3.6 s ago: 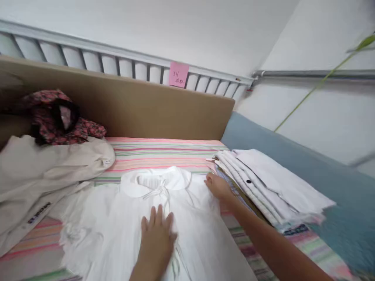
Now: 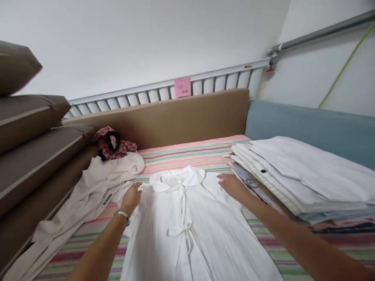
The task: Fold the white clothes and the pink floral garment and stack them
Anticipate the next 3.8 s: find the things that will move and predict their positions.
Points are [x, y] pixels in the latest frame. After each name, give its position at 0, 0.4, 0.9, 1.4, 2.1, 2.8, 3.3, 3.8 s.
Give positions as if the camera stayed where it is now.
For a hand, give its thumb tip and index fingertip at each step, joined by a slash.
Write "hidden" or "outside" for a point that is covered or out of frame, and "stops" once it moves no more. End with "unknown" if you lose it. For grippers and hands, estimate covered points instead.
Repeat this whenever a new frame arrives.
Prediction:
white tie-front blouse: [187, 230] [186, 223] [184, 231] [186, 261] [118, 81] [169, 245] [175, 251] [176, 244]
left hand: [140, 191]/[141, 184] [149, 185]/[148, 186] [125, 183]/[124, 186] [95, 198]/[97, 197] outside outside outside [183, 269]/[182, 241]
right hand: [220, 182]/[216, 176] [204, 177]/[204, 176] [223, 165]/[223, 165] [242, 175]/[246, 178] outside outside/[261, 278] outside unknown

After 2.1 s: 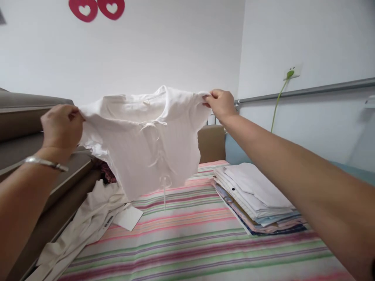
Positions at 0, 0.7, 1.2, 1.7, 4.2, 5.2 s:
white tie-front blouse: [149, 140] [168, 252] [173, 257] [173, 251] [159, 241] [152, 240]
left hand: [80, 115]/[79, 116] outside outside [179, 270]/[178, 249] unknown
right hand: [204, 97]/[203, 102] [242, 269]/[233, 268] [258, 280]/outside unknown

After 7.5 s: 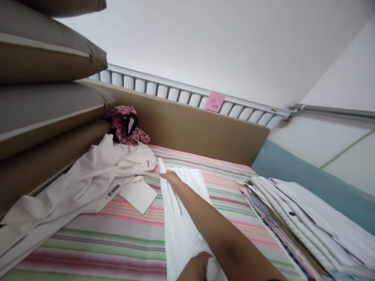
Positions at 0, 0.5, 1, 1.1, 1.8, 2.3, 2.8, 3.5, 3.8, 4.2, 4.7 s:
white tie-front blouse: [186, 225] [186, 221] [189, 227] [195, 241] outside outside outside outside outside outside outside
right hand: [160, 174]/[163, 174] [170, 170]/[171, 173] [178, 180]/[179, 176] [182, 185]/[181, 177] outside outside outside outside outside outside outside

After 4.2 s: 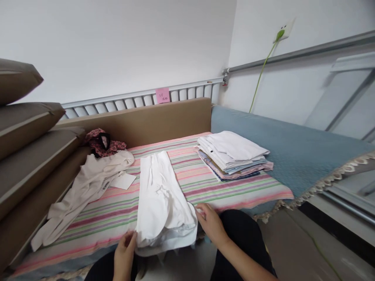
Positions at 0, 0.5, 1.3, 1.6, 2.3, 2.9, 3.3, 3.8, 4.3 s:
white tie-front blouse: [162, 201] [160, 203] [160, 207] [161, 212] [159, 207] [161, 186] [159, 184] [164, 191] [163, 189]
left hand: [139, 232]/[136, 232] [131, 238]/[128, 239] unknown
right hand: [197, 212]/[195, 209] [193, 215]/[190, 212] [192, 214]/[181, 213] [192, 222]/[186, 220] [183, 192]/[179, 195] [171, 164]/[170, 168] [175, 181]/[178, 176] [185, 193]/[183, 185] [175, 203]/[170, 193]

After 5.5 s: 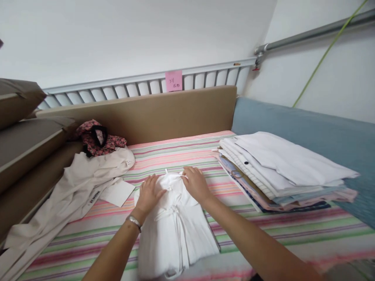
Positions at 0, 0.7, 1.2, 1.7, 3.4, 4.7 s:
white tie-front blouse: [175, 221] [174, 221] [174, 222] [173, 218] [166, 214] [180, 210]
left hand: [163, 189]/[159, 176] [160, 189]/[160, 192] [152, 183]/[152, 186] [161, 186]/[161, 178] [134, 181]/[135, 187] [183, 174]/[183, 182]
right hand: [184, 176]/[182, 175] [180, 184]/[179, 183] [179, 178]/[180, 178] [178, 178]/[179, 177] [175, 212]/[172, 198] [198, 187]/[196, 178]

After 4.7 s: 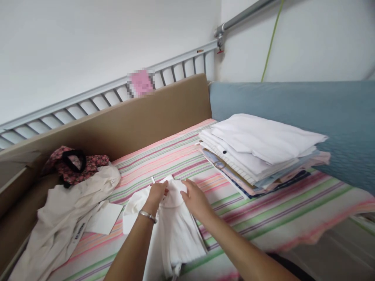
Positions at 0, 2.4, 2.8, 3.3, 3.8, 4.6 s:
white tie-front blouse: [169, 222] [155, 242] [158, 237] [157, 238] [158, 235] [158, 232]
right hand: [182, 192]/[180, 182] [196, 245]/[201, 249] [200, 249]/[198, 247] [196, 255]/[191, 244] [201, 242]/[201, 235] [198, 243]/[200, 242]

